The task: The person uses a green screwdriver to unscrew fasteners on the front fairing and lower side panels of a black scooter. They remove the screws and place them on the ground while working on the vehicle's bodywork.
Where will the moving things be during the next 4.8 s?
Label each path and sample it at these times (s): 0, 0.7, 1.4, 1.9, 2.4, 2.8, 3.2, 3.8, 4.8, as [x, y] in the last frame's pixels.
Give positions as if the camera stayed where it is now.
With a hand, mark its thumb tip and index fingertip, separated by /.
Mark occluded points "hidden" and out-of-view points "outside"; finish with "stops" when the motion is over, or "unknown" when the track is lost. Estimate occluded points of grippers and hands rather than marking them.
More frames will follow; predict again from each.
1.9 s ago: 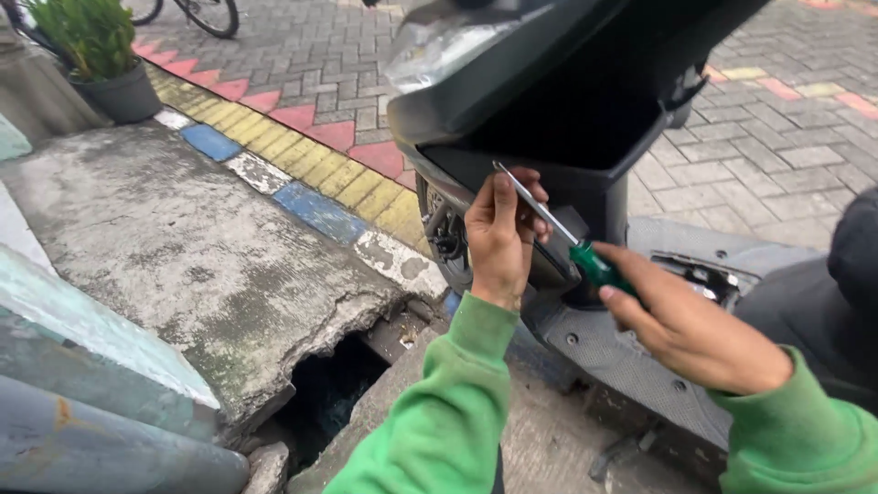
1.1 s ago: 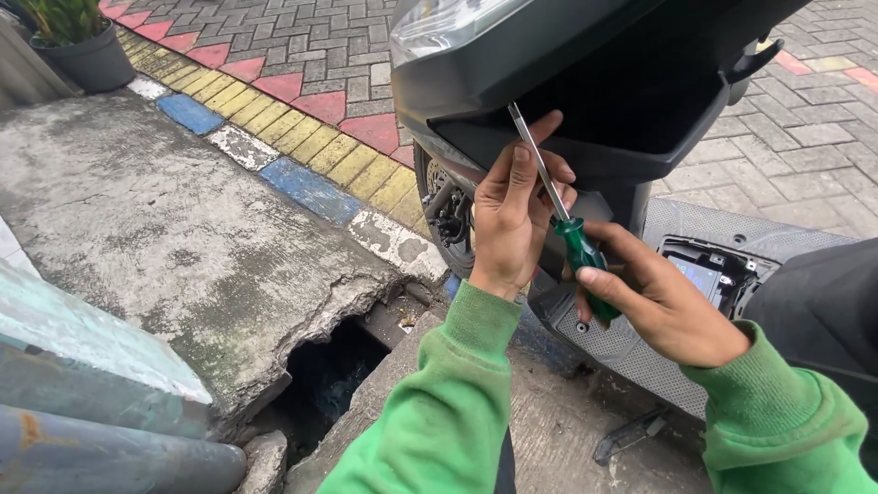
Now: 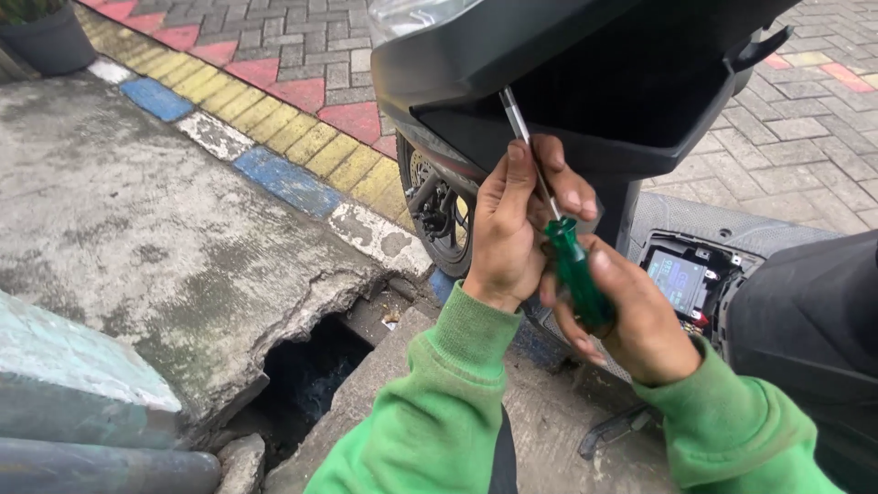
green-handled screwdriver: [558, 222] [551, 220] [558, 219] [570, 225] [573, 223] [565, 225] [556, 221] [551, 214] [574, 208]
left hand: [515, 144]/[561, 160] [531, 154]/[588, 176] [529, 161]/[585, 155] [539, 155]/[565, 132] [536, 151]/[575, 125] [553, 170]/[577, 157] [530, 166]/[569, 144] [527, 162]/[556, 138] [529, 162]/[495, 106]
right hand: [579, 257]/[551, 280] [590, 250]/[563, 304] [592, 271]/[548, 284] [593, 289]/[579, 271] [616, 280]/[567, 273] [579, 292]/[574, 268] [579, 276]/[544, 257] [586, 263]/[554, 232] [596, 266]/[583, 231]

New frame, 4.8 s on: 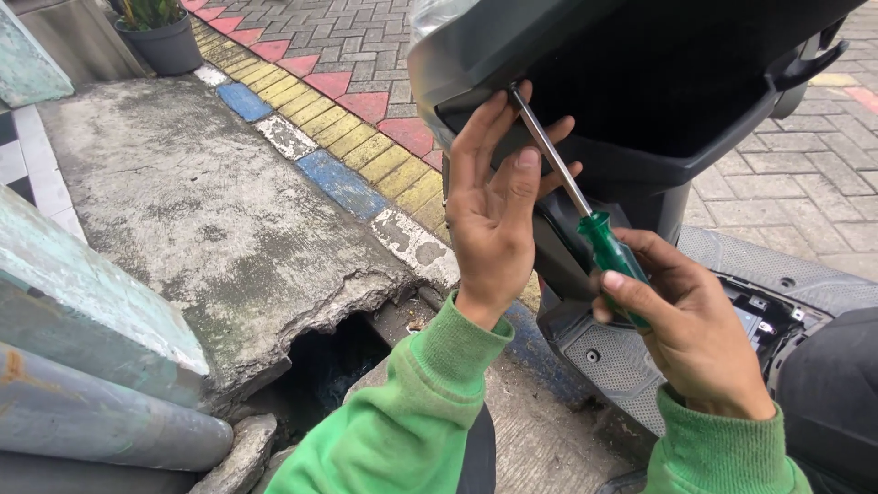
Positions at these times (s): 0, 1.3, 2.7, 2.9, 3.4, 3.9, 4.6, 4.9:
left hand: [528, 152]/[501, 96] [519, 158]/[497, 103] [520, 159]/[504, 103] [525, 161]/[505, 100] [519, 159]/[501, 102] [518, 157]/[502, 103] [516, 149]/[509, 101] [517, 119]/[502, 101]
right hand: [604, 277]/[597, 242] [592, 282]/[579, 237] [606, 272]/[586, 238] [593, 276]/[592, 237] [589, 276]/[588, 233] [600, 263]/[593, 222] [598, 256]/[612, 219] [608, 261]/[623, 226]

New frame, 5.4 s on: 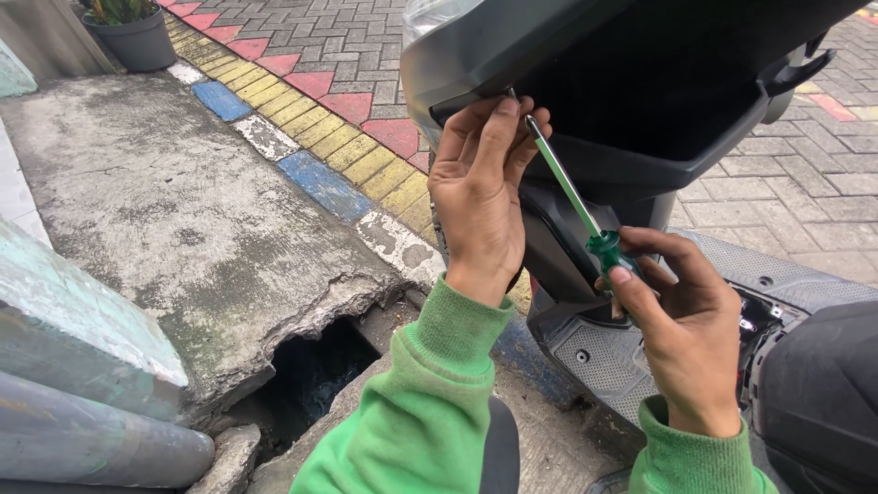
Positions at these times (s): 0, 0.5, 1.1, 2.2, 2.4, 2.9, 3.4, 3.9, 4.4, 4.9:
green-handled screwdriver: [597, 236] [698, 256] hidden [517, 367] [520, 370] [529, 364] [544, 419] [554, 414] [521, 429] [539, 392]
small metal screw: [512, 93] [559, 206] hidden hidden hidden hidden hidden hidden hidden hidden
left hand: [509, 108]/[504, 104] [556, 220]/[566, 207] unknown
right hand: [612, 273]/[623, 238] [641, 287]/[656, 257] [561, 277]/[625, 349] [499, 392]/[501, 386] [507, 383]/[519, 393] [513, 377]/[518, 380] [526, 416]/[520, 423] [540, 411]/[536, 408] [509, 435]/[511, 443] [542, 405]/[550, 396]

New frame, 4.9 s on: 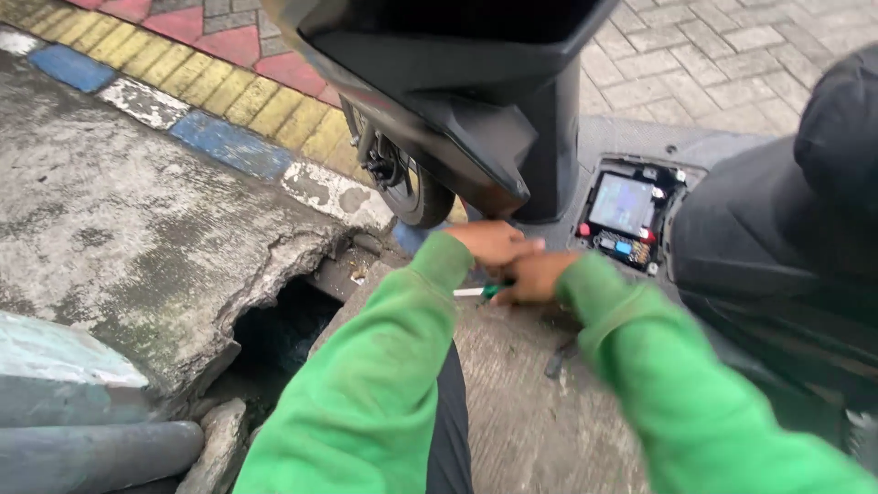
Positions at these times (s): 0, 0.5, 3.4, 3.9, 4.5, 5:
green-handled screwdriver: [487, 291] [649, 197] [687, 165] [669, 162] [636, 159] [631, 173]
left hand: [537, 248]/[519, 262] [592, 212]/[598, 217] [538, 199]/[523, 219] [528, 196]/[521, 220] [550, 187]/[548, 185] [548, 192]/[555, 175]
right hand: [490, 301]/[498, 292] [700, 211]/[679, 175] [731, 212]/[724, 196] unknown

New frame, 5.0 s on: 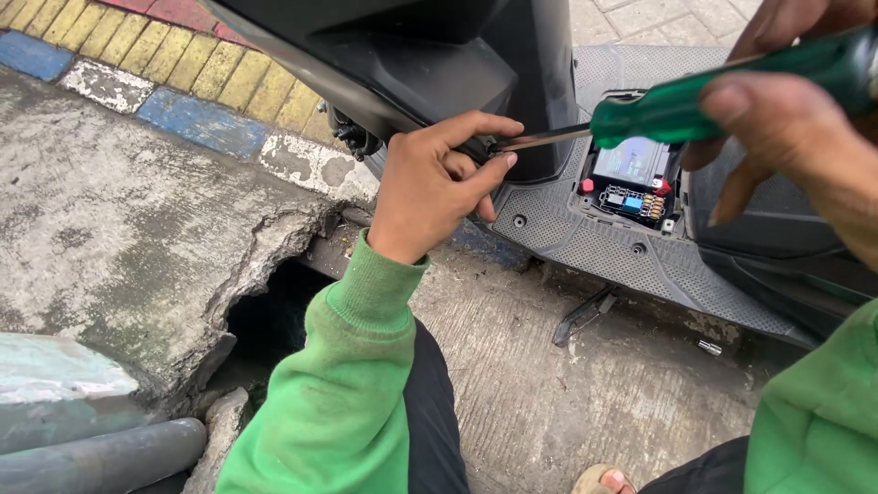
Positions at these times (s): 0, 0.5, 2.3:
green-handled screwdriver: [624, 123] [626, 114] [624, 87]
left hand: [516, 162]/[522, 138] [517, 166]/[522, 142] [503, 160]/[507, 154]
right hand: [721, 90]/[677, 130] [730, 105]/[705, 95] [728, 58]/[756, 36]

